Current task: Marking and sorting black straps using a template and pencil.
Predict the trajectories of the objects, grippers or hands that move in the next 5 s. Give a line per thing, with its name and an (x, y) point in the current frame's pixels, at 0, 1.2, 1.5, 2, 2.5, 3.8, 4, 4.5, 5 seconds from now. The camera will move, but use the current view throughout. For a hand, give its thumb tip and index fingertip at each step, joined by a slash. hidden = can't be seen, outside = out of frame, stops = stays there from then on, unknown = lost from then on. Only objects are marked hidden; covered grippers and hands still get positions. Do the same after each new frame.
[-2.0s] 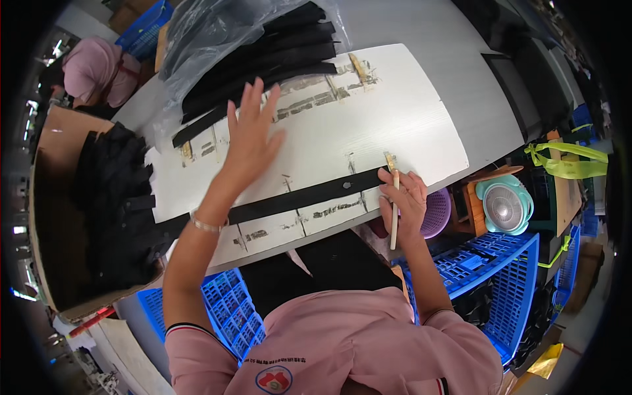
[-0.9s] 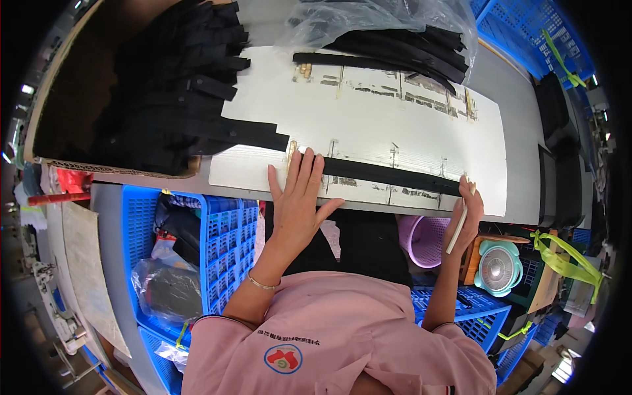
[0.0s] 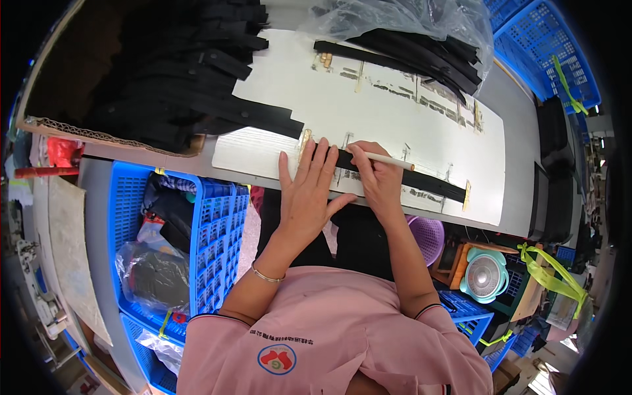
white pencil: (383, 159) (431, 174) (430, 173) (425, 173) (471, 190) (460, 184) (459, 182) (478, 195) (470, 191)
black zipper strap: hidden (386, 171) (386, 171) (386, 171) (386, 171) (386, 171) (386, 171) (393, 122) (394, 125)
right hand: (356, 151)/(352, 150) (415, 164)/(407, 166) (413, 163)/(405, 167) (407, 168)/(400, 174) (456, 181)/(446, 183) (448, 180)/(440, 184) (445, 180)/(438, 184) (468, 182)/(457, 184) (460, 178)/(450, 181)

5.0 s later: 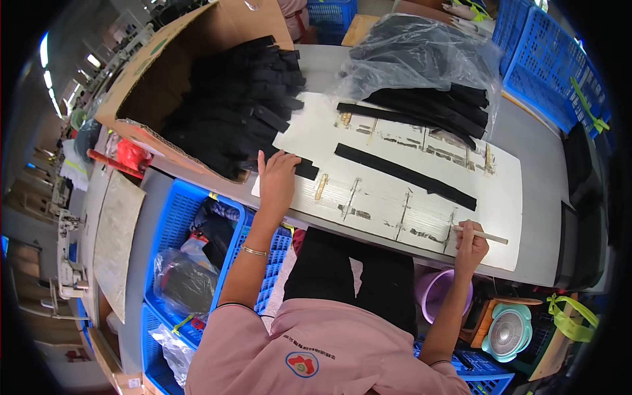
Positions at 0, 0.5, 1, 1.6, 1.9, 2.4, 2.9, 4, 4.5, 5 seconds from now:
white pencil: (480, 234) (468, 249) (455, 272) (464, 275) (414, 218) (386, 204) (385, 206) (435, 219) (431, 221) (464, 235)
black zipper strap: (247, 147) (335, 192) (395, 213) stops
left hand: (290, 171)/(297, 160) (396, 212)/(399, 208) (397, 232)/(402, 213) (356, 231)/(348, 199) (355, 231)/(346, 198) (357, 230)/(347, 199) (358, 231)/(347, 198) (386, 243)/(384, 210) (390, 236)/(394, 216) (387, 235)/(391, 217)
right hand: (469, 222)/(460, 225) (468, 226)/(471, 213) (457, 256)/(466, 238) (464, 251)/(470, 237) (396, 206)/(389, 202) (364, 196)/(362, 195) (363, 201)/(359, 204) (417, 208)/(411, 211) (411, 214)/(407, 219) (443, 224)/(434, 229)

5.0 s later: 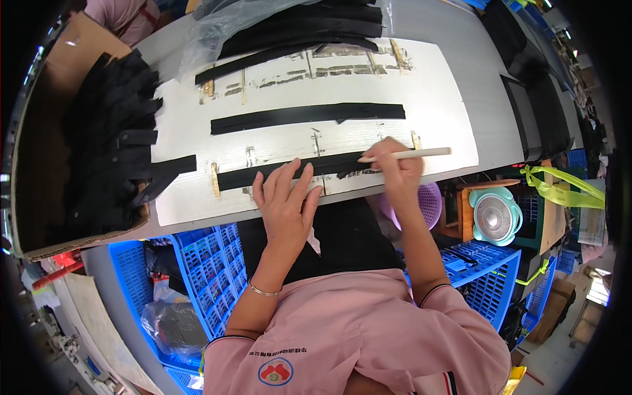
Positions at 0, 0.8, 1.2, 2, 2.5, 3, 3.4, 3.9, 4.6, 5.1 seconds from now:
white pencil: (406, 154) (415, 150) (412, 152) (426, 160) (426, 157) (387, 199) (392, 199) (394, 200) (411, 189) (417, 190)
black zipper strap: (318, 166) (318, 166) (318, 166) (306, 128) (309, 127) (308, 120) stops
black zipper strap: hidden hidden hidden hidden (137, 194) (259, 164) (277, 165) (293, 163) (318, 160) (315, 162)
left hand: (316, 190)/(310, 169) (376, 166)/(376, 159) (372, 164)/(373, 158) (280, 147)/(286, 124) (167, 187)/(163, 174) (340, 169)/(340, 148) (317, 167)/(316, 153) (343, 158)/(338, 147) (335, 172)/(335, 150) (289, 193)/(271, 165)
right hand: (375, 151)/(366, 161) (395, 140)/(387, 148) (392, 151)/(388, 159) (403, 138)/(397, 127) (403, 137)/(397, 127) (373, 174)/(371, 160) (384, 180)/(387, 160) (380, 186)/(388, 166) (395, 175)/(406, 156) (404, 174)/(409, 157)

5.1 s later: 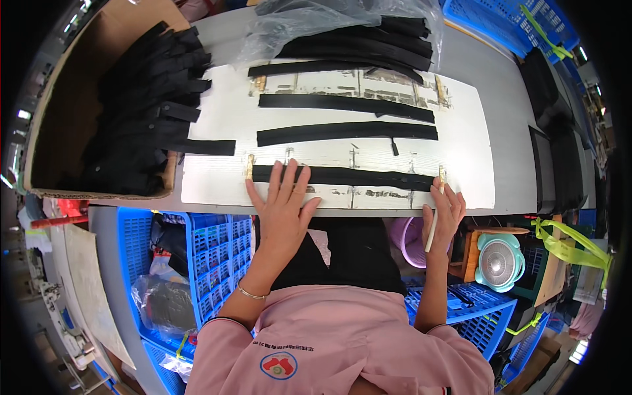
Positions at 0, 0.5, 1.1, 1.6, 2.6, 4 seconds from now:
white pencil: (433, 221) (440, 222) (347, 171) (328, 170) (394, 181) (390, 179)
right hand: (424, 203)/(432, 189) (431, 203)/(438, 190) (316, 165)/(311, 162) (301, 164)/(302, 164) (368, 171)/(361, 174) (364, 169)/(363, 171)

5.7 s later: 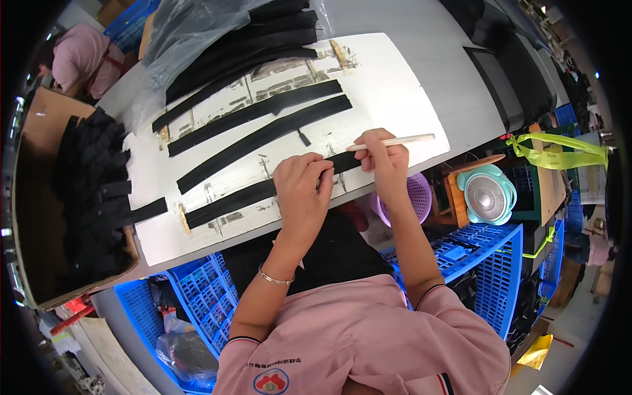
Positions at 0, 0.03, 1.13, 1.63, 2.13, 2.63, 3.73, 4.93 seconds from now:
white pencil: (391, 142) (398, 140) (368, 148) (374, 148) (389, 142) (388, 140) (380, 190) (254, 184)
black zipper strap: (252, 113) (252, 113) (252, 113) (252, 113) (232, 95) stops
black zipper strap: (262, 135) (262, 135) (262, 135) (262, 135) (242, 110) stops
black zipper strap: (280, 186) (280, 186) (280, 186) (280, 186) (257, 122) stops
black zipper strap: (107, 225) (107, 225) (107, 225) (107, 225) (107, 225) (111, 237) (262, 185) (270, 188)
right hand: (371, 135)/(359, 144) (377, 132)/(364, 142) (345, 145)/(342, 150) (350, 154)/(350, 163) (365, 136)/(359, 150) (364, 135)/(358, 146) (370, 172)/(365, 154) (228, 190)/(228, 189)

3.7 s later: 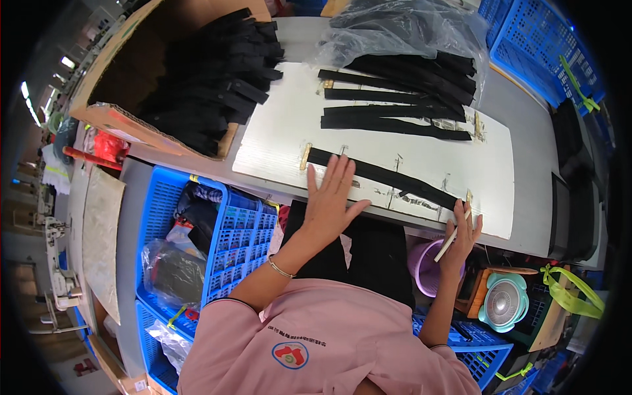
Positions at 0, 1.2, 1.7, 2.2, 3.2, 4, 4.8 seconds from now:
white pencil: (451, 238) (382, 171) (375, 174) (374, 177) (427, 190) (426, 193) (440, 247)
left hand: (367, 205)/(353, 165) (348, 207)/(328, 164) (349, 207)/(329, 164) (349, 206)/(330, 165) (347, 207)/(327, 165) (386, 188)/(388, 181) (381, 187)/(382, 182)
right hand: (451, 221)/(458, 205) (359, 162)/(355, 161) (352, 164)/(351, 163) (349, 171)/(348, 176) (405, 178)/(405, 183) (402, 183)/(400, 188) (440, 219)/(453, 207)

